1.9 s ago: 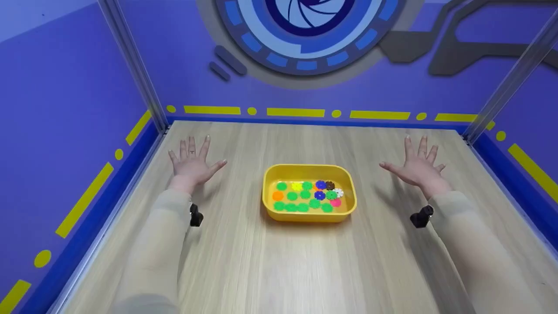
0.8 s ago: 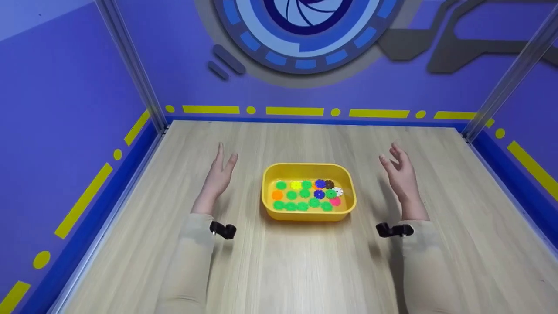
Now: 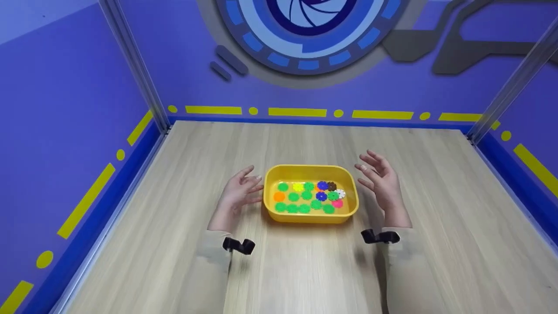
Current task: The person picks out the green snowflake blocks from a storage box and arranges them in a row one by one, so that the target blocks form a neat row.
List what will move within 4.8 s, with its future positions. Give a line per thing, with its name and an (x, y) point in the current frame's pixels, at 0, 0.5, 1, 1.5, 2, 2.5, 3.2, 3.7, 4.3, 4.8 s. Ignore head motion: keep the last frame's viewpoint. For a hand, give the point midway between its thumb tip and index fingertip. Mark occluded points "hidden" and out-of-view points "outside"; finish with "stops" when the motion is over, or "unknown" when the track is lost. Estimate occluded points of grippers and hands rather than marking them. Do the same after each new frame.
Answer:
green snowflake block: (333, 195) (333, 195) (333, 195) (333, 195) (331, 196) (332, 196) (341, 181) (359, 174) (362, 182) (360, 185)
left hand: (260, 174) (267, 184) (270, 189) stops
right hand: (366, 161) (352, 164) (340, 172) (331, 184) (332, 193) (333, 194) (347, 182) (365, 175) (367, 184) (364, 187)

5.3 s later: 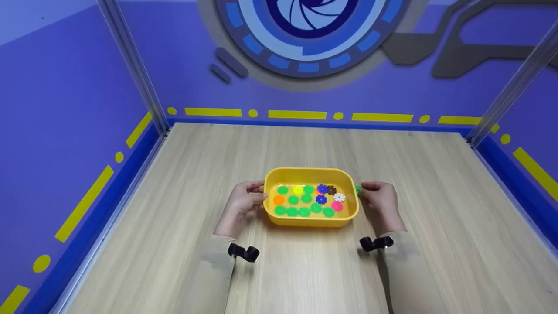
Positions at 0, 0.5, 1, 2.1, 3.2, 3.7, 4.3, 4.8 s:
green snowflake block: (329, 212) (329, 212) (329, 212) (329, 212) (329, 212) (329, 212) (327, 208) (331, 198)
right hand: (364, 191) (368, 190) (369, 188) (355, 178) (328, 207) (330, 212) (331, 210) (336, 199)

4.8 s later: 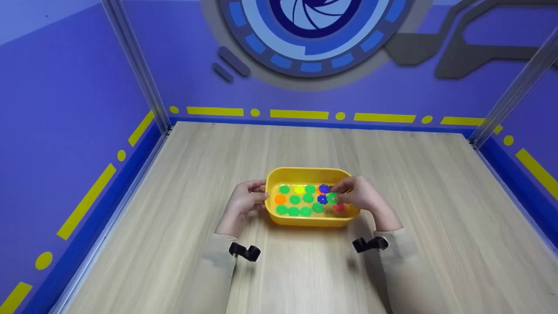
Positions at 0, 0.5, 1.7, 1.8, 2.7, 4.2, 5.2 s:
green snowflake block: (332, 198) (338, 193) (363, 181) (366, 181) (372, 189) stops
right hand: (338, 199) (344, 194) (370, 181) (373, 181) (378, 190) (383, 189) (374, 177)

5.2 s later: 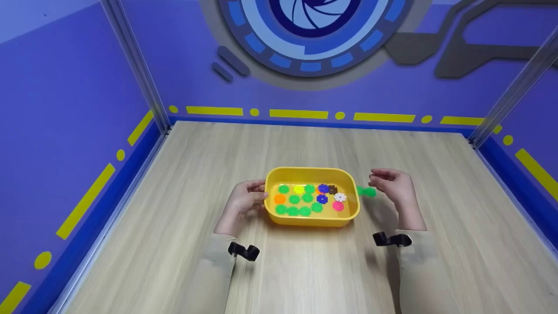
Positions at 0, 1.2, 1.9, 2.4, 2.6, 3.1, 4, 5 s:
green snowflake block: (317, 208) (317, 208) (317, 208) (317, 207) (317, 207) (320, 207) (333, 195) (369, 181)
right hand: (374, 176) (331, 189) (318, 205) (319, 210) (320, 210) (324, 208) (338, 195) (373, 181)

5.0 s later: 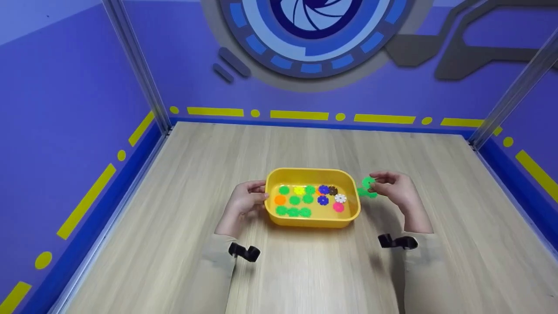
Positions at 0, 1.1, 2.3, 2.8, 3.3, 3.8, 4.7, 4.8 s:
green snowflake block: (369, 182) (382, 187) (382, 194) stops
right hand: (373, 182) (388, 189) (390, 192) (392, 191) (392, 190) (388, 183) (373, 179) (372, 179)

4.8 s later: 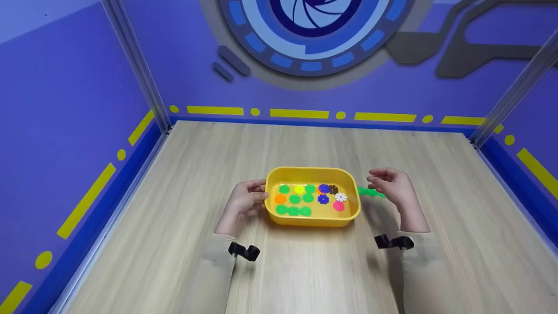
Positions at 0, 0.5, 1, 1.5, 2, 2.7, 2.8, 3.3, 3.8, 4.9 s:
green snowflake block: (305, 211) (305, 211) (305, 211) (305, 211) (305, 211) (308, 210) (309, 210) (315, 208) (325, 202) (354, 187)
right hand: (372, 177) (356, 181) (332, 190) (313, 203) (306, 213) (311, 213) (312, 213) (320, 208) (329, 203) (358, 189)

